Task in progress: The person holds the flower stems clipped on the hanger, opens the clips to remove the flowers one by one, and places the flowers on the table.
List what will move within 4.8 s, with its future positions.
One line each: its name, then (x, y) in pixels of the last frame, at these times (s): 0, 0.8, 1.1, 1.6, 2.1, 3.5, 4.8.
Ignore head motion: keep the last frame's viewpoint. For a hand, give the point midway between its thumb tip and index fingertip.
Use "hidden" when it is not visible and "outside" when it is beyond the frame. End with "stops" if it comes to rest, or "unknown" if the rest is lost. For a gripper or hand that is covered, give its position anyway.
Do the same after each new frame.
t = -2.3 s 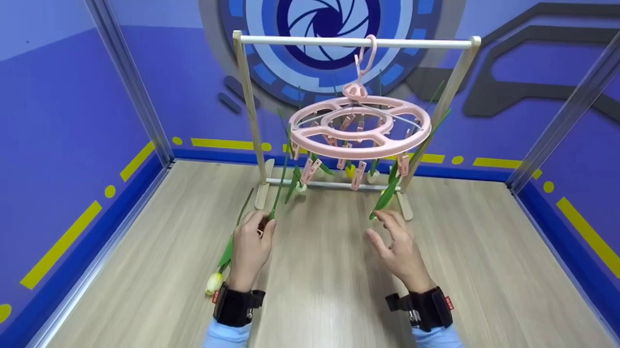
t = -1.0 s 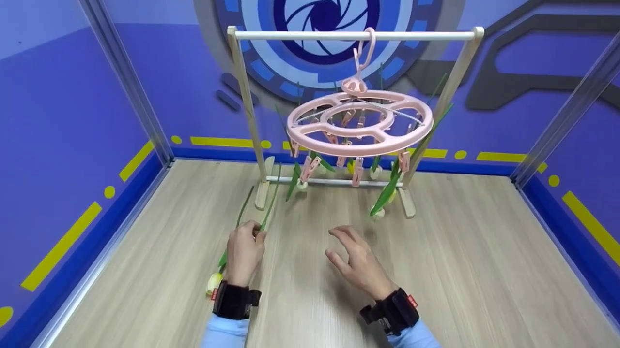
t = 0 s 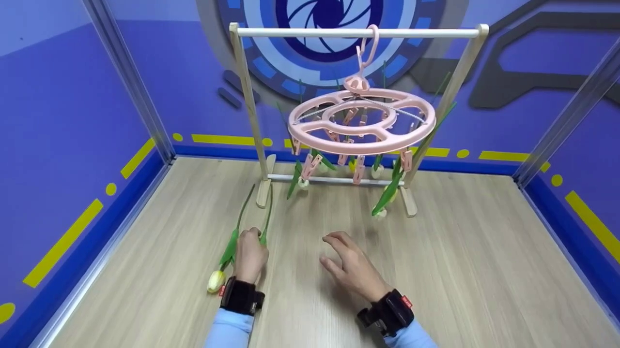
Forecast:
cream-pink artificial tulip: (398, 177) (398, 177) (398, 177) (398, 177) (398, 177) (397, 179) (367, 196)
left hand: (264, 243) (265, 245) (268, 244) (279, 240) (300, 236) (369, 213) (364, 217)
right hand: (324, 251) (340, 244) (349, 239) (367, 229) (387, 216) (400, 183) (375, 197)

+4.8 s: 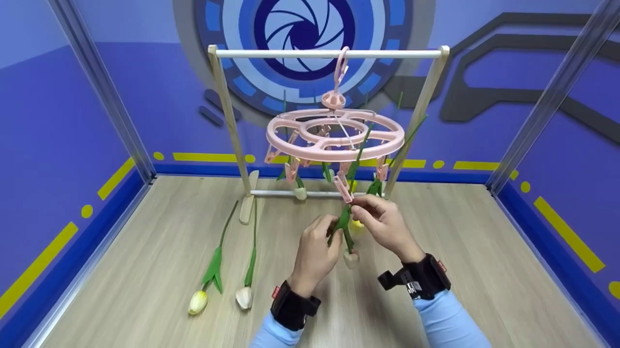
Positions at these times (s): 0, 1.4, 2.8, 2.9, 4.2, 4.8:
cream-pink artificial tulip: (347, 208) (346, 212) (338, 214) stops
right hand: (355, 209) (360, 183) (349, 183) (349, 184) (350, 191) (352, 192)

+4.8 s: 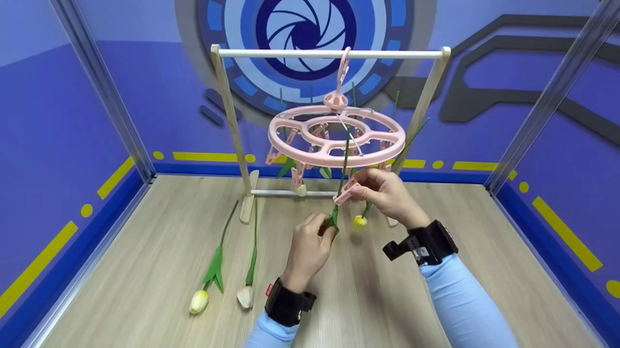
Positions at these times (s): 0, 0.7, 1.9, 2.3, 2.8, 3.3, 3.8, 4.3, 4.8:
cream-pink artificial tulip: (335, 213) (335, 213) (333, 214) (332, 214) (331, 215) (326, 217) (310, 222) (304, 233) (303, 237)
left hand: (338, 227) (337, 227) (334, 227) (334, 228) (333, 228) (328, 230) (312, 236) (305, 245) (305, 250)
right hand: (353, 191) (355, 191) (358, 189) (358, 189) (360, 186) (365, 181) (367, 184) (374, 200) (366, 226)

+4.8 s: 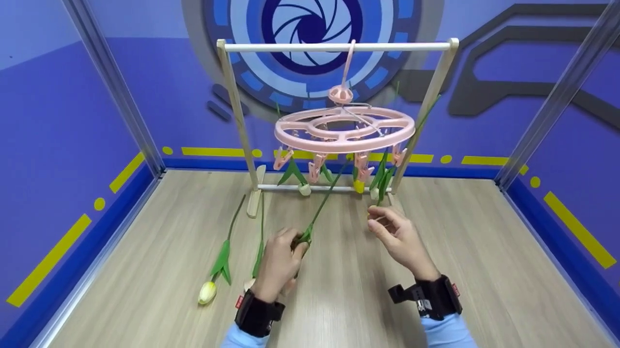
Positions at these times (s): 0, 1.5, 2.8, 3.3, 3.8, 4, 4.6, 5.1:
cream-pink artificial tulip: (308, 231) (296, 243) (289, 246) (286, 243) (294, 250) stops
left hand: (310, 244) (292, 257) (281, 264) (280, 262) (281, 259) (285, 253) (315, 247) (332, 245)
right hand: (371, 220) (355, 235) (351, 239) (353, 239) (363, 233) (375, 224) (402, 189) (412, 167)

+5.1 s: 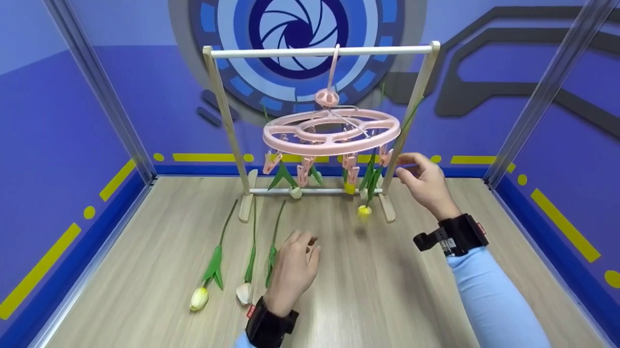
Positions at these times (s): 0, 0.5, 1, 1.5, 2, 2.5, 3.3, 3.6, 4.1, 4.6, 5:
yellow artificial tulip: (376, 178) (372, 175) (371, 180) (362, 189) (341, 197) (336, 202) (332, 207) (334, 210) (332, 212) (330, 212) (326, 214)
left hand: (322, 247) (339, 237) (343, 230) (346, 216) (347, 202) (343, 211) (339, 220) (340, 223) (338, 223) (335, 223) (330, 226)
right hand: (399, 168) (396, 156) (386, 165) (370, 170) (354, 181) (347, 184) (340, 180) (337, 185) (338, 185) (342, 188) (341, 191)

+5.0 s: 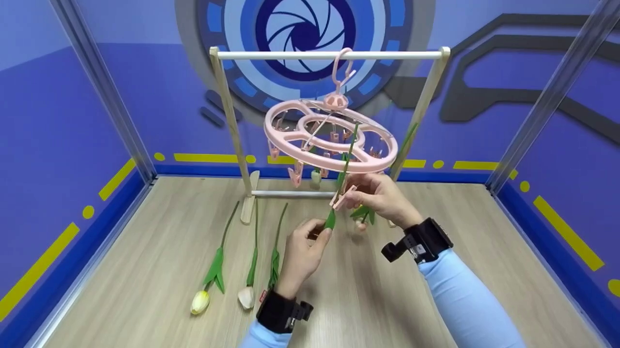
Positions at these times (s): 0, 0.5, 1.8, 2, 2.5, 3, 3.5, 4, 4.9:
yellow artificial tulip: (330, 218) (330, 219) (331, 221) (331, 221) (332, 221) (331, 222) (330, 222) (329, 223) (318, 228)
left hand: (335, 231) (332, 232) (334, 235) (334, 235) (334, 236) (333, 237) (332, 236) (331, 237) (319, 242)
right hand: (347, 195) (349, 194) (350, 196) (350, 196) (354, 196) (355, 195) (356, 194) (358, 190) (365, 182)

